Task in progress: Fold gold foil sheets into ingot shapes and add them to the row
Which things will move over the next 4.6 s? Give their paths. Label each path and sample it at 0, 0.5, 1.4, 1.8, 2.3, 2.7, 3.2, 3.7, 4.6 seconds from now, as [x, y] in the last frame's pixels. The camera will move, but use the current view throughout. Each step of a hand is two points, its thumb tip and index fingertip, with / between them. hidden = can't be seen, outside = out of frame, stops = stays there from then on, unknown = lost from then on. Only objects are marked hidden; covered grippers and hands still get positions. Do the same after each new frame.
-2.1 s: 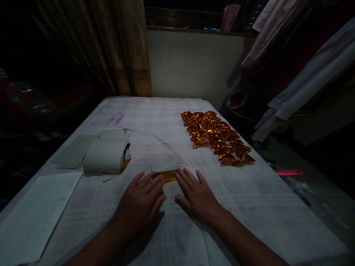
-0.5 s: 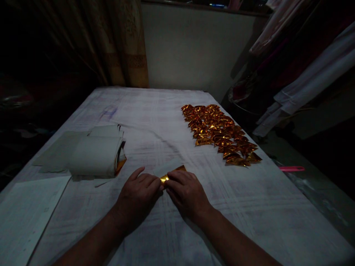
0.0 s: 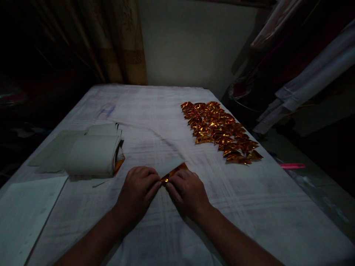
left hand: [161, 181]/[160, 184] [162, 178]/[159, 184] [161, 178]/[158, 182] [157, 176]/[157, 179] [170, 200]/[172, 183] [153, 197]/[156, 182] [169, 192]/[173, 180] [159, 183]/[158, 183] [161, 196]/[171, 189]
right hand: [168, 182]/[170, 186] [170, 179]/[171, 182] [168, 179]/[171, 180] [173, 181]/[174, 182] [172, 180]/[174, 182] [173, 180]/[175, 182] [181, 175]/[178, 177] [187, 182]/[177, 174] [172, 187]/[169, 185]

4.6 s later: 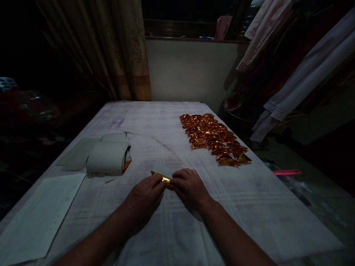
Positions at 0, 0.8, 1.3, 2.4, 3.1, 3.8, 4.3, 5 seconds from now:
left hand: [161, 190]/[169, 185] [161, 193]/[171, 183] [161, 192]/[172, 181] [161, 193]/[170, 183] [158, 196]/[167, 186] [161, 194]/[168, 186] [153, 182]/[158, 176] [157, 176]/[157, 175]
right hand: [171, 185]/[169, 183] [172, 182]/[170, 183] [172, 180]/[173, 183] [177, 178]/[174, 179] [172, 184]/[164, 177] [170, 198]/[166, 181] [168, 190]/[168, 185] [168, 180]/[167, 177]

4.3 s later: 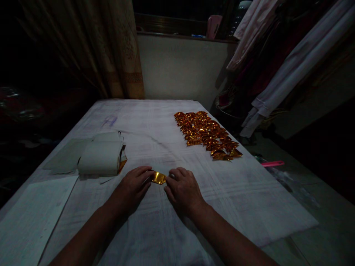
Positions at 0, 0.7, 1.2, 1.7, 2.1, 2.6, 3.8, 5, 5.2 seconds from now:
left hand: [150, 181]/[155, 174] [154, 175]/[154, 174] [154, 176]/[154, 180] [154, 174]/[153, 176] [153, 174]/[153, 174] [150, 175]/[149, 174] [152, 192]/[154, 175] [149, 184]/[149, 170] [165, 181]/[165, 168]
right hand: [165, 188]/[165, 183] [166, 178]/[164, 175] [167, 172]/[168, 176] [167, 172]/[169, 173] [168, 171]/[169, 172] [161, 178]/[157, 167] [163, 188]/[164, 169] stops

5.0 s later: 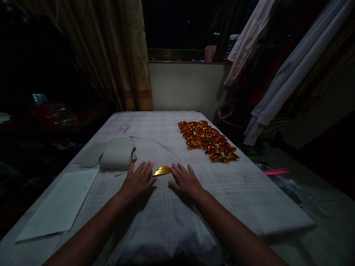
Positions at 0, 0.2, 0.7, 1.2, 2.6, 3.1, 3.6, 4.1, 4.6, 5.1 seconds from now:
left hand: [154, 178]/[155, 167] [168, 177]/[168, 167] [159, 174]/[161, 170] [157, 175]/[163, 174] [161, 182]/[164, 170] [162, 181]/[165, 170] stops
right hand: [168, 182]/[169, 168] [168, 181]/[169, 168] [176, 178]/[173, 167] [182, 176]/[174, 167] [168, 181]/[167, 182] [169, 178]/[169, 181] [169, 178]/[170, 181] [168, 180]/[170, 181] [172, 178]/[172, 178] [171, 178]/[172, 178]

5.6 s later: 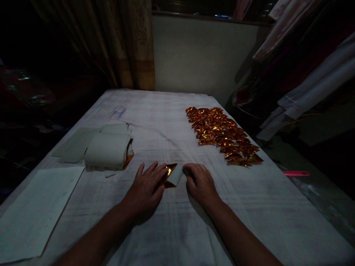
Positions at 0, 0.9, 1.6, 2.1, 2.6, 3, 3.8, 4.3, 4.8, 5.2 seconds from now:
gold foil sheet: [172, 175] [165, 163] [166, 166] [166, 167] [171, 164] [171, 163] [171, 172] stops
left hand: [159, 185]/[169, 170] [163, 178]/[169, 172] [159, 185]/[166, 178] [158, 185]/[159, 180] [163, 184]/[171, 171] [160, 184]/[171, 174] [168, 181]/[170, 180] [173, 187]/[179, 182] [173, 189]/[183, 179] [172, 188]/[183, 178]
right hand: [191, 177]/[182, 170] [184, 173]/[179, 167] [169, 187]/[166, 178] [172, 185]/[168, 180] [185, 167]/[182, 161] [185, 166]/[174, 155] [175, 181]/[175, 184] [182, 179]/[180, 178] [182, 175]/[182, 176] [181, 174]/[183, 176]

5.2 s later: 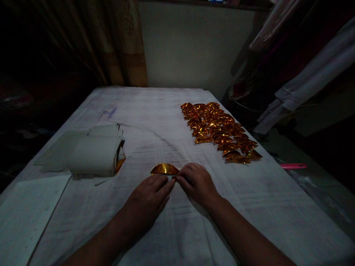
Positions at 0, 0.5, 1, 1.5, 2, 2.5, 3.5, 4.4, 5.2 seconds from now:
left hand: [168, 193]/[178, 181] [168, 192]/[177, 180] [168, 192]/[177, 182] [168, 193]/[176, 182] [167, 192]/[176, 184] [166, 192]/[171, 191] [152, 180]/[157, 178] [157, 181]/[156, 182] [157, 178]/[163, 171]
right hand: [177, 176]/[179, 178] [178, 175]/[178, 177] [181, 174]/[180, 176] [179, 176]/[179, 173] [176, 176]/[179, 174] [176, 180]/[172, 177] [172, 185]/[168, 179] [175, 175]/[173, 176] [175, 169]/[174, 171]

